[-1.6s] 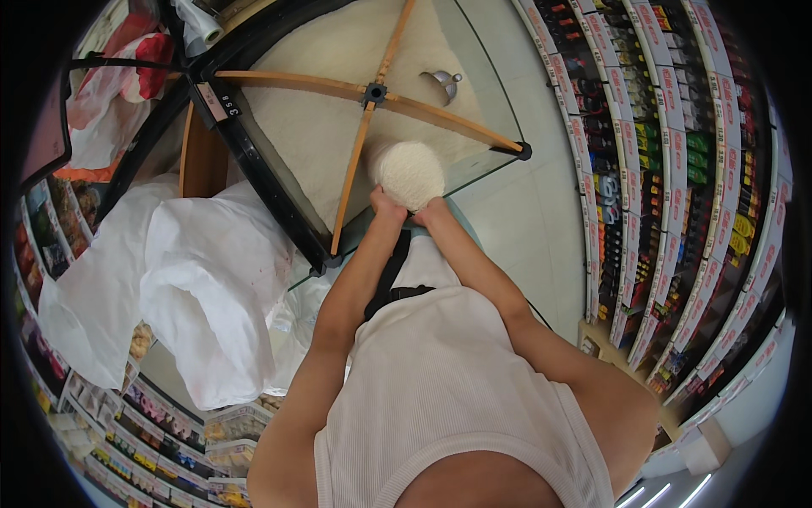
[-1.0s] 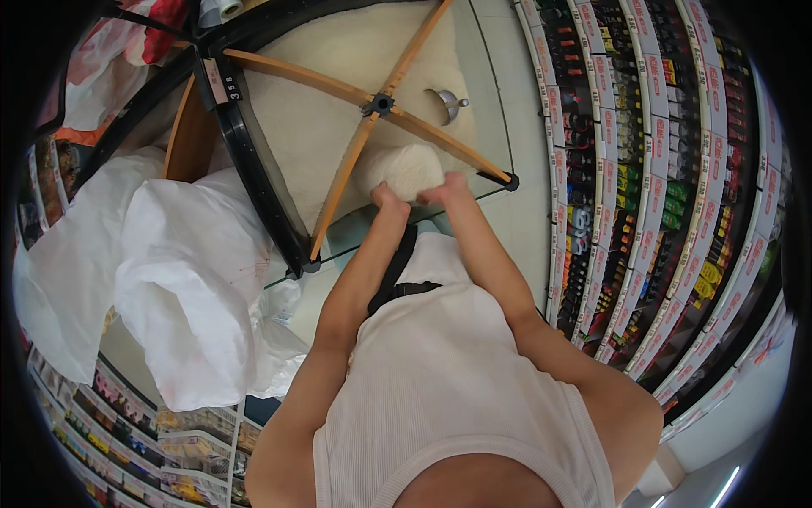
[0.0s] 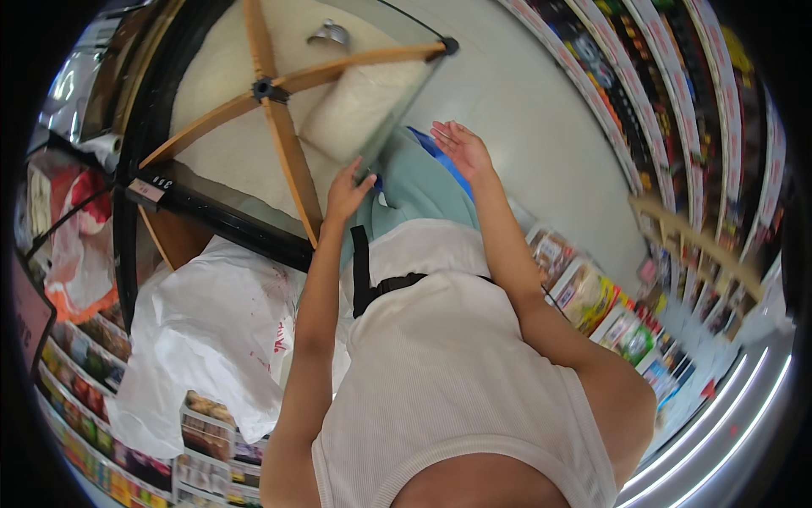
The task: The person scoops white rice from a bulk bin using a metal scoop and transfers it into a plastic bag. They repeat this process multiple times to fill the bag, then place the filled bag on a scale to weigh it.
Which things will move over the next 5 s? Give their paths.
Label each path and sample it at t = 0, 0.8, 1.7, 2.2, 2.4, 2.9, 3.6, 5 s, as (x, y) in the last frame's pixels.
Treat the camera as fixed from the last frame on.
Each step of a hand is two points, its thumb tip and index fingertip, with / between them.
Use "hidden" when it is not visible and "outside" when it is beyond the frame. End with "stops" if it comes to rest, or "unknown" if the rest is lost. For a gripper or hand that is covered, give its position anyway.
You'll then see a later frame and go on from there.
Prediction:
left hand: (372, 177)/(360, 158) (345, 170)/(344, 166) (335, 179)/(330, 173) (372, 157)/(368, 147) (371, 163)/(364, 149) (335, 193)/(332, 181) (340, 218)/(329, 213) (324, 144)/(328, 146)
right hand: (454, 124)/(443, 127) (491, 208)/(476, 204) (453, 125)/(447, 128) (452, 117)/(440, 120) (479, 169)/(472, 173) (493, 204)/(493, 209) (511, 134)/(507, 138) (375, 122)/(380, 107)

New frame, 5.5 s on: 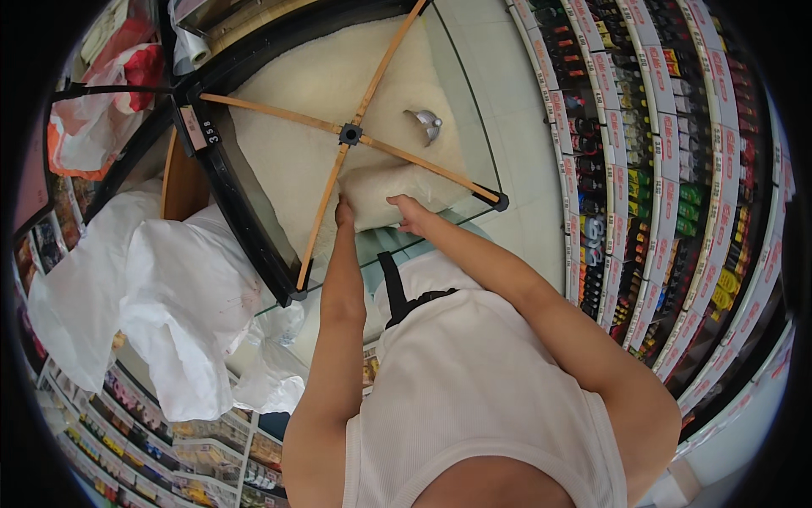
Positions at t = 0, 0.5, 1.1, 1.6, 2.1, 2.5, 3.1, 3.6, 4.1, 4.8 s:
clear plastic bag: (384, 193) (383, 195) (386, 194) (392, 192) (401, 190) (407, 195) (361, 208) (371, 214) (359, 222) (344, 237)
left hand: (342, 191)/(347, 196) (347, 202)/(356, 207) (342, 199)/(347, 197) (354, 206)/(351, 205) (379, 219)/(355, 203) (381, 236)/(362, 201) (368, 227)/(348, 215) (365, 234)/(356, 222) (341, 257)/(337, 238) (331, 256)/(329, 250)
right hand: (383, 199)/(397, 200) (384, 191)/(397, 197) (370, 201)/(373, 187) (344, 201)/(353, 177) (361, 207)/(357, 184) (370, 212)/(363, 185) (351, 224)/(351, 198) (380, 216)/(376, 205) (384, 201)/(383, 195) (354, 228)/(344, 217)

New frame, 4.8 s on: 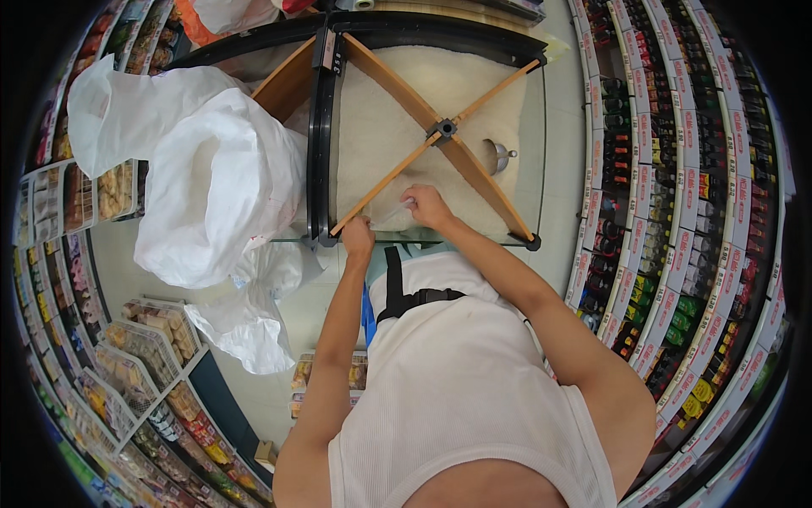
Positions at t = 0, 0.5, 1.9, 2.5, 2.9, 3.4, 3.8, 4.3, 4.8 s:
clear plastic bag: (391, 213) (419, 210) (435, 183) (419, 142) (429, 137) (422, 131) (399, 116) (440, 130) (447, 145)
left hand: (367, 227)/(368, 222) (375, 220)/(384, 213) (382, 149)/(374, 146) (360, 118)/(352, 110) (487, 185)/(500, 155) (379, 102)/(365, 83) (359, 88)/(334, 69) (392, 147)/(387, 145) (395, 152)/(394, 151)
right hand: (407, 208)/(403, 194) (469, 199)/(462, 196) (573, 355)/(598, 352) (574, 284)/(573, 277) (524, 171)/(490, 153) (467, 166)/(484, 139) (447, 130)/(450, 129) (475, 159)/(478, 160) (476, 175)/(478, 173)

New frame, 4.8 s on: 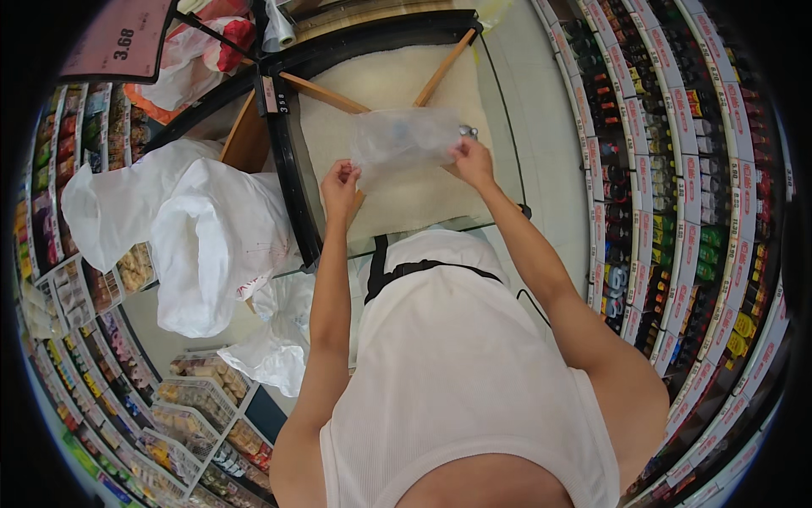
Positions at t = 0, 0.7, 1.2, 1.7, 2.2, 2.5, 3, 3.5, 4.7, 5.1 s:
clear plastic bag: (405, 145) (414, 154) (402, 157) (372, 168) (389, 188) (401, 177) (403, 177) (419, 185) (404, 185) (331, 152)
left hand: (357, 167)/(356, 167) (373, 194)/(374, 196) (339, 178)/(349, 189) (366, 159)/(349, 148) (357, 169)/(365, 161) (375, 171)/(378, 168) (383, 180)/(379, 170) (374, 187)/(374, 179) (368, 186)/(369, 189) (314, 168)/(314, 172)
right hand: (444, 163)/(445, 161) (461, 151)/(458, 150) (458, 141)/(464, 135) (383, 153)/(382, 152) (412, 173)/(415, 172) (422, 143)/(414, 144) (412, 168)/(413, 151) (454, 162)/(444, 162) (440, 177)/(433, 153) (462, 143)/(462, 139)

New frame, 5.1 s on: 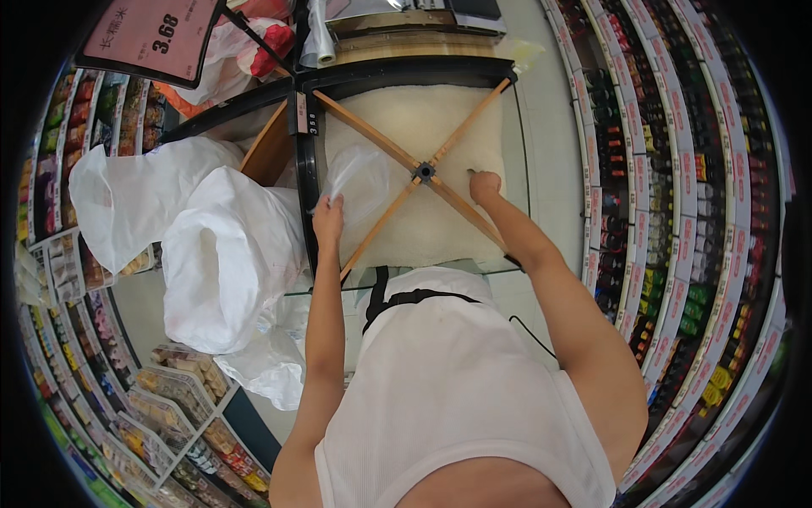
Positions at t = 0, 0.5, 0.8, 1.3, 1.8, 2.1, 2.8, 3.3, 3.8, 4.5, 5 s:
clear plastic bag: (358, 182) (363, 199) (363, 198) (362, 195) (367, 194) (366, 194) (372, 179) (388, 184) (364, 188) (369, 195) (370, 192)
metal scoop: (475, 175) (510, 187) (524, 195) (485, 189) (477, 169) (487, 181) (483, 196) (407, 189) (436, 181) (482, 176) (483, 179)
left hand: (339, 195)/(337, 198) (353, 207)/(350, 207) (353, 202)/(350, 202) (354, 202)/(343, 199) (365, 207)/(345, 192) (363, 200)/(357, 190) (363, 185)/(361, 179) (379, 181)/(387, 187) (344, 177)/(356, 184) (349, 203)/(352, 200) (355, 195)/(358, 195)
right hand: (480, 189)/(481, 185) (532, 193)/(540, 194) (546, 218)/(551, 228) (498, 203)/(496, 216) (485, 190)/(485, 199) (501, 214)/(497, 221) (511, 228)/(510, 234) (429, 194)/(436, 192) (472, 197)/(483, 205) (491, 191)/(492, 196) (496, 203)/(497, 211)

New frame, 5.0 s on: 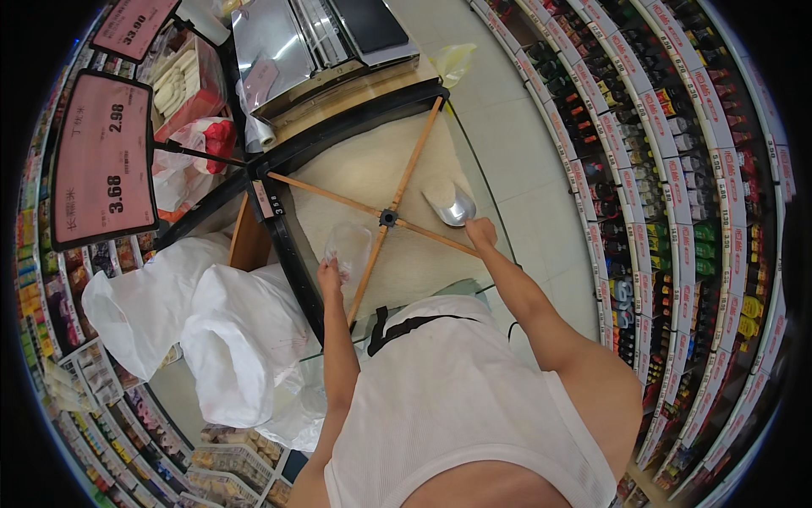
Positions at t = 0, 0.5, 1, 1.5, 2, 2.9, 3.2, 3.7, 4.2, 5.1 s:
metal scoop: (449, 202) (461, 201) (446, 216) (359, 244) (423, 218) (443, 192) (454, 197) (460, 205) (432, 235) (429, 221)
left hand: (335, 258)/(338, 256) (333, 245)/(334, 244) (330, 242)/(339, 244) (339, 238)/(347, 244) (323, 251)/(320, 247) (322, 273)/(323, 268) (322, 265)/(325, 260) (321, 261)/(326, 257) (325, 256)/(328, 252) (317, 250)/(323, 246)
right hand: (468, 221)/(473, 227) (484, 232)/(484, 237) (479, 241)/(484, 245) (379, 244)/(387, 238) (456, 232)/(466, 237) (452, 208)/(458, 216) (473, 227)/(473, 232) (488, 238)/(488, 243) (471, 253)/(477, 253) (461, 241)/(468, 248)

